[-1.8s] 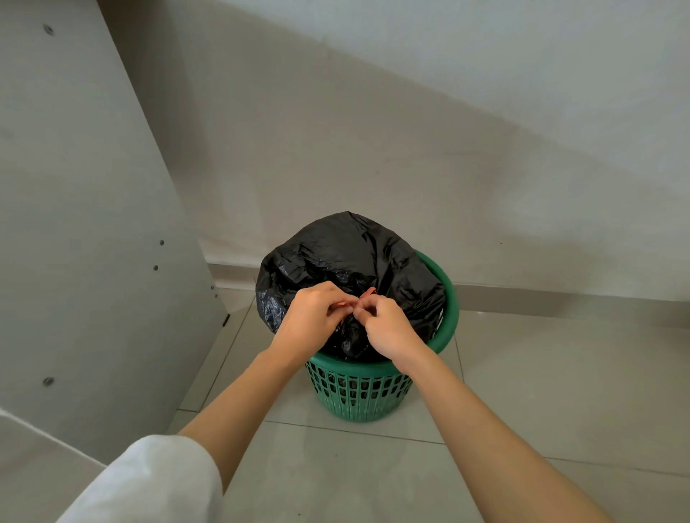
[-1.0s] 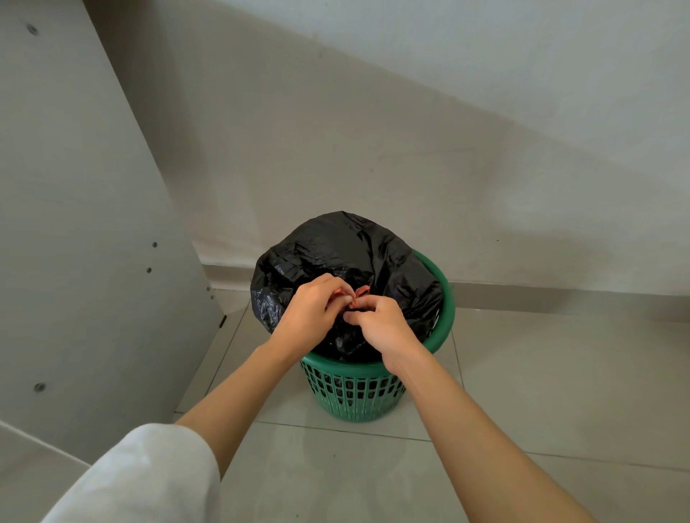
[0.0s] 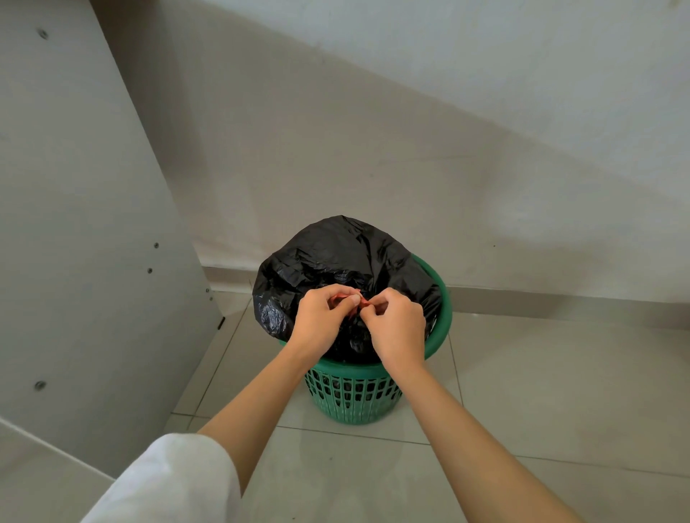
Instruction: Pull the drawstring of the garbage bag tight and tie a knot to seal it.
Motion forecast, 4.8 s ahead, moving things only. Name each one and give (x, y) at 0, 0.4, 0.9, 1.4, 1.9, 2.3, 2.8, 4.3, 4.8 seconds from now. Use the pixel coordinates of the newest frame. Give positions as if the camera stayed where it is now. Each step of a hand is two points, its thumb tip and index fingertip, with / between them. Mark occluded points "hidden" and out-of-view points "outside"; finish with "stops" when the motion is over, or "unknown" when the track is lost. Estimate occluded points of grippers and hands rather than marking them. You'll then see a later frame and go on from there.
full black garbage bag with red drawstring: (346, 284) (345, 283) (346, 284) (346, 285) (345, 286) (351, 290) (347, 289) (341, 294) (364, 292)
left hand: (354, 296)/(361, 296) (354, 295)/(360, 293) (360, 299)/(363, 296) (348, 304)/(351, 303) (331, 302)/(334, 302) (347, 306)/(340, 311) (332, 308)/(321, 320) (305, 283)/(273, 250) (359, 302)/(364, 300)
right hand: (369, 300)/(370, 301) (370, 298)/(378, 314) (382, 302)/(374, 302) (395, 302)/(392, 311) (390, 303)/(389, 316) (391, 288)/(398, 304) (390, 302)/(403, 307) (325, 305)/(346, 303) (352, 304)/(366, 278)

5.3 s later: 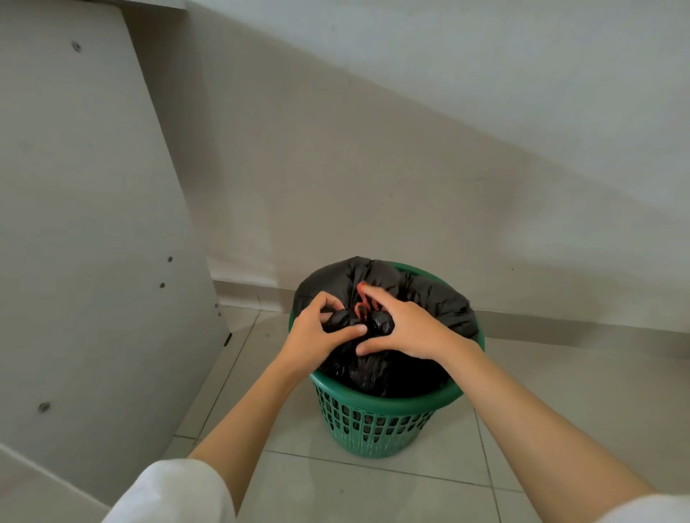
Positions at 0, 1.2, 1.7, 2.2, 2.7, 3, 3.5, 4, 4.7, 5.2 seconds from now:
full black garbage bag with red drawstring: (379, 326) (385, 331) (389, 323) (386, 323) (386, 327) (393, 318) (390, 288) (390, 283) (381, 269) (380, 244)
left hand: (367, 328)/(345, 315) (293, 321)/(295, 332) (287, 320)/(290, 330) (288, 319)/(294, 335) (287, 318)/(294, 331) (285, 318)/(292, 332) (287, 320)/(292, 342) (290, 322)/(293, 339) (295, 326)/(296, 332) (279, 240)/(280, 259)
right hand: (352, 351)/(354, 292) (369, 303)/(399, 321) (404, 254)/(433, 270) (371, 266)/(418, 272) (391, 265)/(433, 264) (419, 236)/(439, 245) (450, 199)/(480, 214) (451, 176)/(477, 197) (417, 159)/(433, 181) (404, 133)/(409, 153)

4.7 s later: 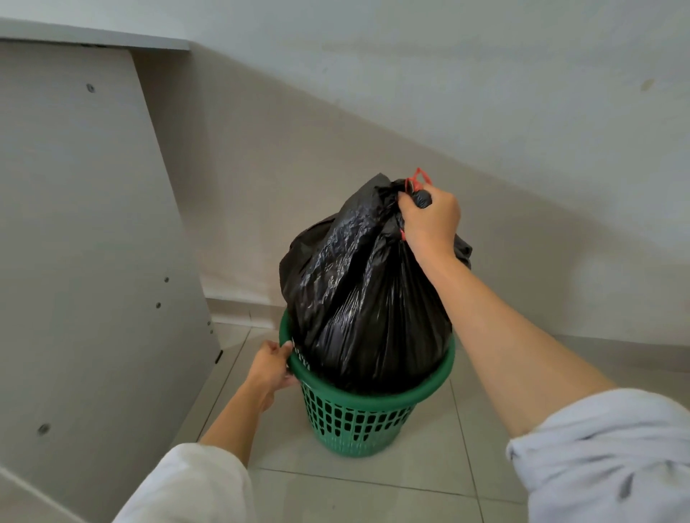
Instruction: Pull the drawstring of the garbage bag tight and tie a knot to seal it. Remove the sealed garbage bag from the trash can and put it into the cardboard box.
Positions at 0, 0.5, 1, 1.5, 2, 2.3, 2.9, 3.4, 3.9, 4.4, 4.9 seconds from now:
full black garbage bag with red drawstring: (371, 291) (371, 240) outside hidden hidden hidden hidden hidden hidden outside outside
left hand: (289, 344)/(291, 349) (276, 263)/(277, 281) outside unknown
right hand: (402, 193)/(417, 214) (390, 170)/(395, 187) outside unknown

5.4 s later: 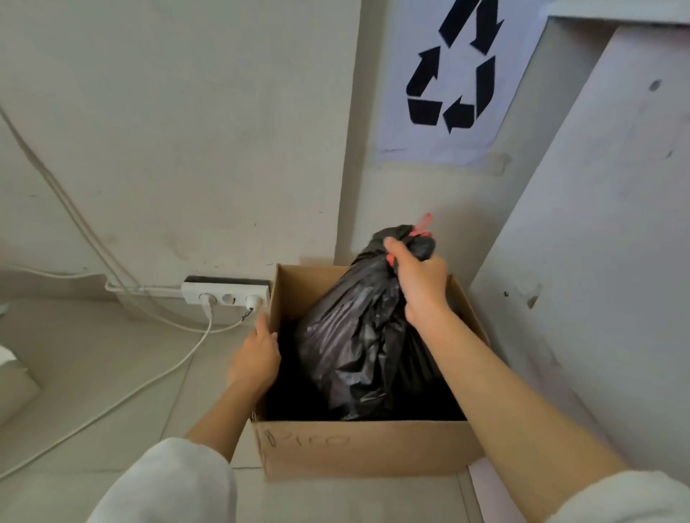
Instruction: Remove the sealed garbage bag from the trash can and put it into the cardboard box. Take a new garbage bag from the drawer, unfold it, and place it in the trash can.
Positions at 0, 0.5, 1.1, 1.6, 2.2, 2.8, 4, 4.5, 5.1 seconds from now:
full black garbage bag with red drawstring: (368, 338) (379, 348) (376, 327) hidden hidden hidden hidden hidden hidden
left hand: (273, 331)/(263, 309) (271, 328)/(264, 310) (309, 275)/(294, 246) unknown
right hand: (385, 239)/(389, 251) (346, 381)/(361, 322) (377, 308)/(387, 294) unknown

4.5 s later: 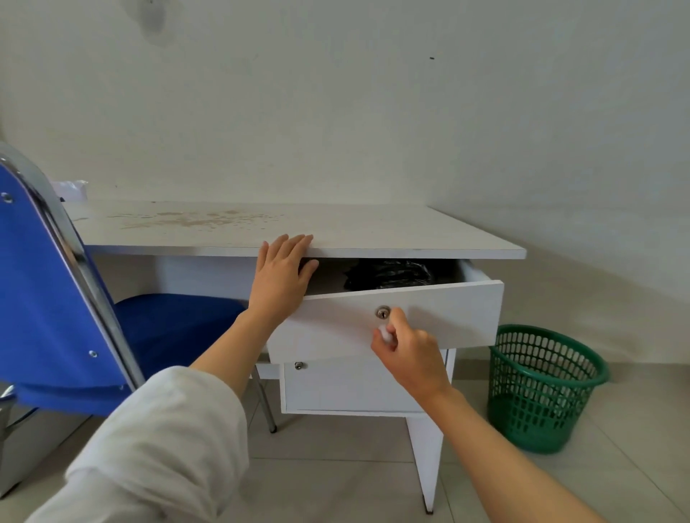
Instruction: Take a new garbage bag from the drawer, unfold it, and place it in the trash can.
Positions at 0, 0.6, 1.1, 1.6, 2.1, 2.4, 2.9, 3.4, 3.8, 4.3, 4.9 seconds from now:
new folded black garbage bag: (390, 275) (390, 275) (423, 278) (365, 265) (344, 270) (345, 235) (308, 219) (326, 221) (339, 203) (450, 138) (576, 225)
white desk drawer with knob and lock: (385, 320) (382, 325) (387, 329) (387, 329) (387, 329) (383, 329) (375, 311) (371, 283) (362, 237) hidden hidden
left hand: (314, 255)/(309, 231) (397, 263)/(391, 256) (413, 280)/(424, 265) (362, 231)/(363, 241) (350, 288)/(347, 233) (326, 217)/(312, 225) (299, 234)/(319, 201) (339, 240)/(343, 213) (329, 190)/(334, 188) (446, 74)/(450, 90) (560, 200)/(556, 208)
right hand: (380, 331)/(390, 333) (427, 300)/(444, 293) (433, 306)/(450, 290) (393, 265)/(409, 248) (348, 251)/(352, 265) (364, 331)/(382, 317) (361, 317)/(368, 304) (368, 309)/(369, 283) (361, 204)/(358, 217) (471, 109)/(479, 134) (592, 205)/(588, 212)

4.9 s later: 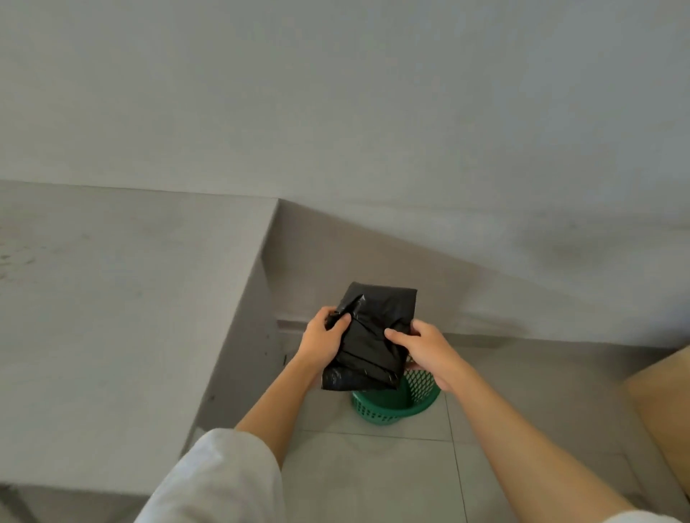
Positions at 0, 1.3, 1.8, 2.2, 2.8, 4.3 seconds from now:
new folded black garbage bag: (369, 338) (382, 367) (385, 361) (381, 378) (389, 379) (365, 360)
left hand: (348, 313)/(348, 315) (367, 356)/(367, 356) (375, 366)/(374, 350) (376, 375)/(367, 364) (376, 365)/(364, 353) (335, 350)/(332, 344)
right hand: (383, 329)/(385, 328) (384, 371)/(390, 352) (410, 333)/(419, 320) (384, 375)/(383, 380) (406, 376)/(404, 370) (387, 370)/(389, 375)

